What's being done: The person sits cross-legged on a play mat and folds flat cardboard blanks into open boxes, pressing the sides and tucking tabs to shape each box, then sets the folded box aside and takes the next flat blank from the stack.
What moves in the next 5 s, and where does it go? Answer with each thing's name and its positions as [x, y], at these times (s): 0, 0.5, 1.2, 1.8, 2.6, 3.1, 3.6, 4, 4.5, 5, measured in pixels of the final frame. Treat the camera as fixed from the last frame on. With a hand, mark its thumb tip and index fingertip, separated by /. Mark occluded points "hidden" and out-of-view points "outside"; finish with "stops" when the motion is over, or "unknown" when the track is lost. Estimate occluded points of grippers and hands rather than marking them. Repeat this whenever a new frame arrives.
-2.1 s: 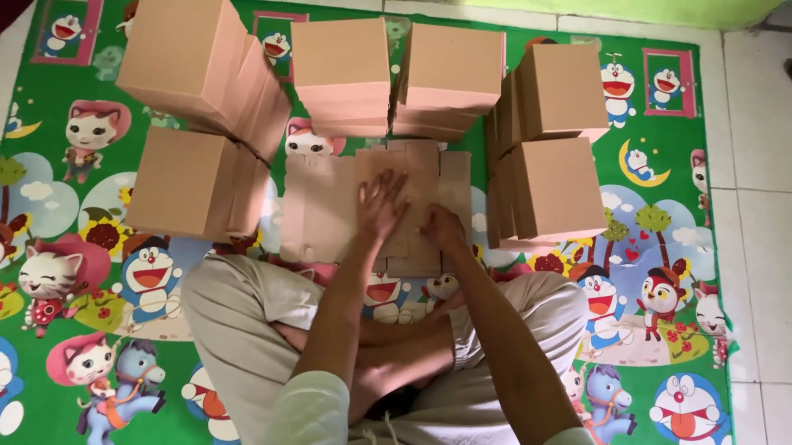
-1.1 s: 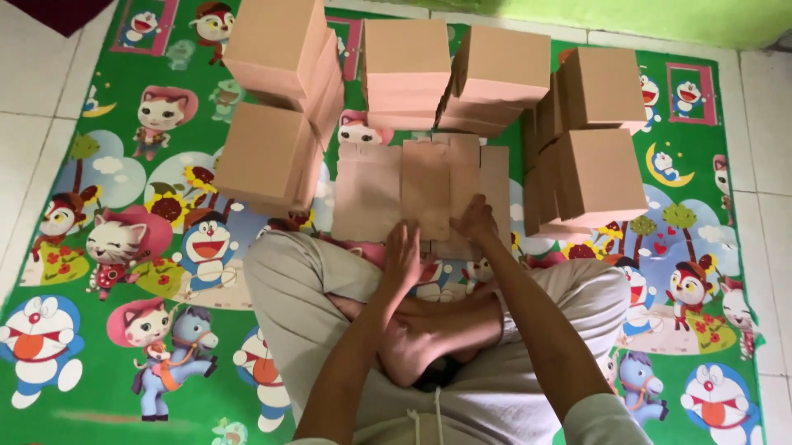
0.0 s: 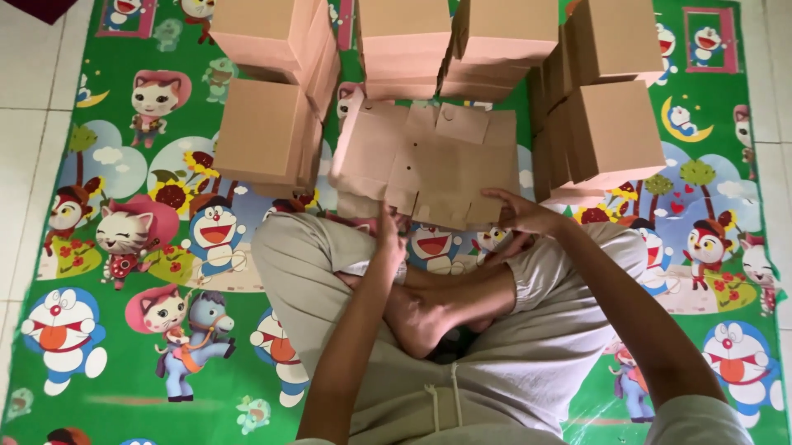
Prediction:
left hand: [381, 197]/[384, 202] [452, 218]/[424, 187] [435, 179]/[446, 159] [444, 190]/[442, 167] [405, 222]/[417, 181] [406, 176]/[402, 174] [412, 180]/[414, 154] [415, 191]/[416, 163] [340, 215]/[362, 183] [338, 208]/[363, 182]
right hand: [504, 228]/[482, 192] [497, 182]/[491, 194] [487, 187]/[495, 173] [458, 203]/[466, 178] [450, 199]/[463, 185] [446, 200]/[460, 185] [422, 197]/[449, 191] [420, 200]/[448, 192] [416, 204]/[444, 191] [418, 195]/[443, 182]

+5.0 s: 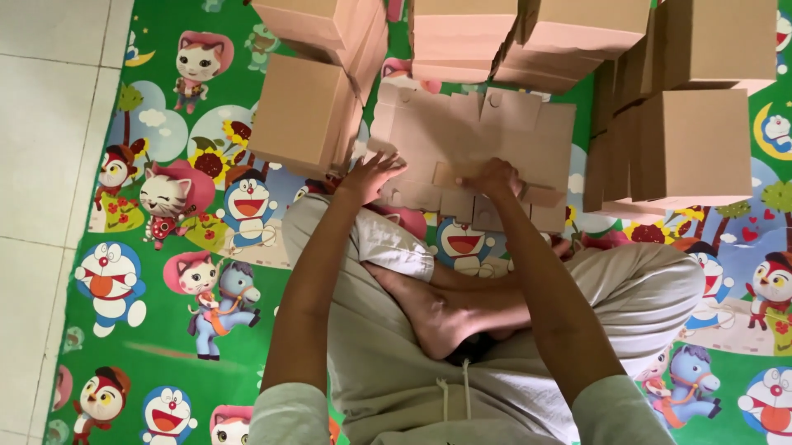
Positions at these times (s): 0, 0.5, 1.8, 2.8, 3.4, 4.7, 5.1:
left hand: [376, 188]/[404, 164] [380, 194]/[403, 174] [368, 203]/[396, 153] [392, 154]/[382, 132] [422, 142]/[383, 134] [425, 142]/[389, 135] [425, 142]/[389, 134]
right hand: [461, 184]/[490, 172] [461, 186]/[491, 175] [461, 194]/[492, 187] [463, 192]/[492, 185] [458, 199]/[484, 192] [538, 150]/[545, 131] [533, 141]/[533, 102]

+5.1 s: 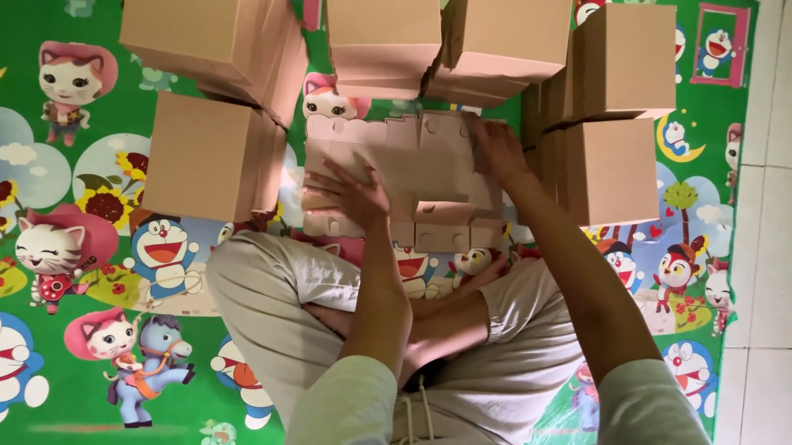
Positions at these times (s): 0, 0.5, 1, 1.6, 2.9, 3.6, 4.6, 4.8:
left hand: [364, 164]/[324, 159] [367, 167]/[326, 161] [366, 169]/[329, 158] [364, 167]/[329, 158] [365, 167]/[361, 120] [383, 188]/[394, 162] [386, 169]/[370, 146] [367, 165]/[345, 145]
right hand: [476, 157]/[475, 118] [472, 169]/[476, 141] [459, 201]/[442, 154] [470, 188]/[466, 154] [440, 194]/[454, 162] [464, 210]/[439, 155] [465, 213]/[443, 156] [466, 217]/[443, 157]

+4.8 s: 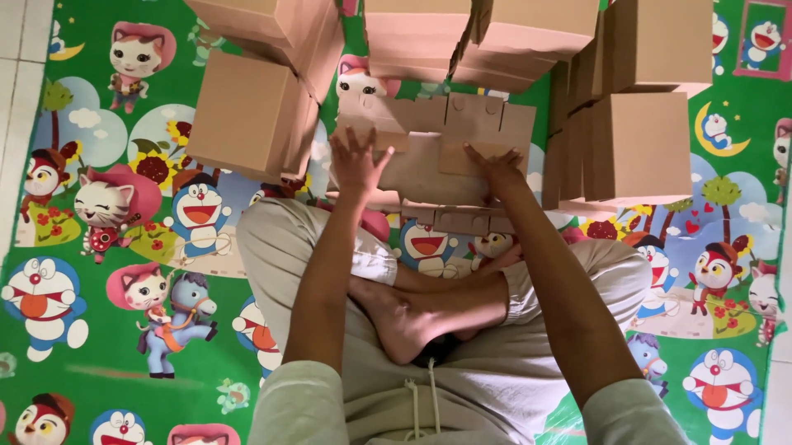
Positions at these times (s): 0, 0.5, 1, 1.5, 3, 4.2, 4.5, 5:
brown cardboard box blank: [433, 162] [431, 161] [438, 158] [462, 142] [418, 194] [444, 156] [434, 151] [419, 156]
left hand: [395, 149]/[375, 130] [375, 136]/[338, 129] [543, 214]/[527, 191] [507, 159]/[517, 143] [466, 226]/[460, 207] [422, 217]/[432, 226] [469, 236]/[475, 225] [487, 226]/[480, 224]
right hand: [488, 203]/[469, 143] [488, 203]/[479, 151] [479, 196]/[477, 205] [494, 203]/[498, 209] [481, 231]/[486, 220] [516, 213]/[525, 205] [496, 215]/[501, 208] [495, 196]/[502, 193]

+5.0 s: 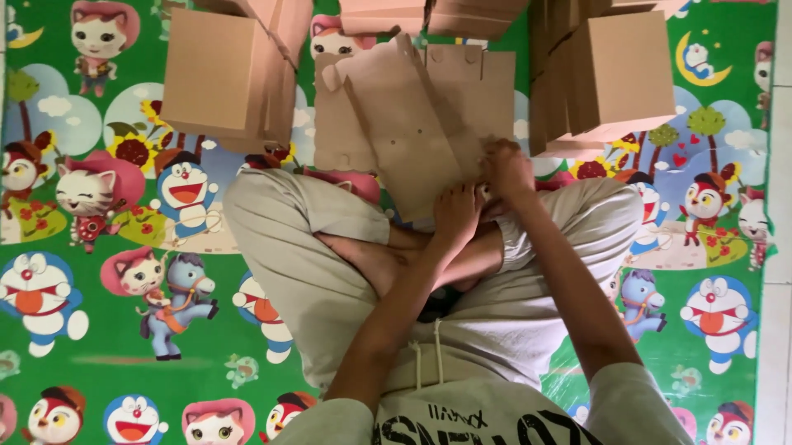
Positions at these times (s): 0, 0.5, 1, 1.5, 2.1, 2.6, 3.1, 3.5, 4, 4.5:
left hand: [477, 191]/[470, 190] [449, 181]/[452, 182] [459, 172]/[447, 170] [461, 169]/[448, 164] [454, 178]/[455, 176] [448, 115]/[438, 141] [419, 115]/[425, 114] [439, 148]/[441, 143] stops
right hand: [482, 162]/[488, 158] [485, 154]/[484, 153] [463, 176]/[467, 162] [465, 170]/[467, 156] [451, 188]/[458, 183] [446, 191]/[454, 181] [450, 159]/[455, 154] [457, 147]/[457, 148] stops

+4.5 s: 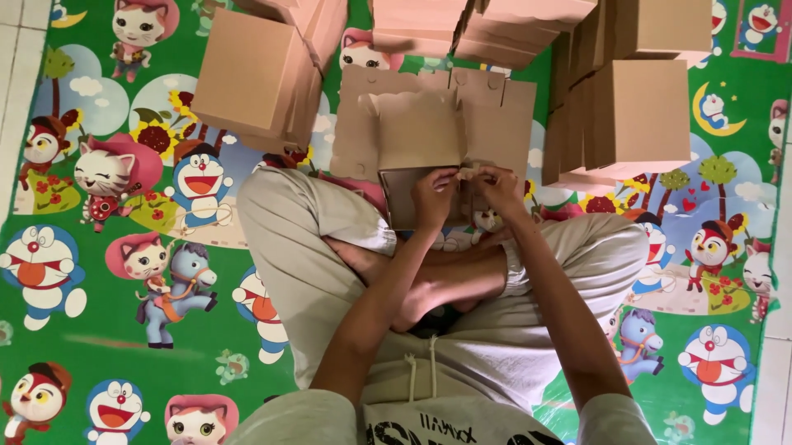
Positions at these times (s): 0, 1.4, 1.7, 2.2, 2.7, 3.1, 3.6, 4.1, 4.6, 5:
brown cardboard box blank: [420, 159] [427, 166] [442, 172] [441, 169] [455, 125] [426, 101] [448, 145] [438, 173] [435, 180] [436, 181]
left hand: [460, 177]/[456, 172] [470, 176]/[469, 179] [471, 200]/[482, 220] [424, 227]/[431, 214] [428, 184]/[426, 183] [440, 128]/[429, 115] [488, 154]/[474, 131] [494, 184]/[477, 169] [472, 186]/[474, 176] [476, 190]/[474, 178]
right hand: [474, 178]/[474, 178] [467, 181]/[466, 178] [480, 187]/[483, 189] [487, 187]/[484, 176] [485, 135]/[502, 123] [464, 179]/[511, 141] [470, 170]/[510, 143] [484, 168]/[477, 172] [481, 179]/[484, 182] [483, 188]/[481, 188]

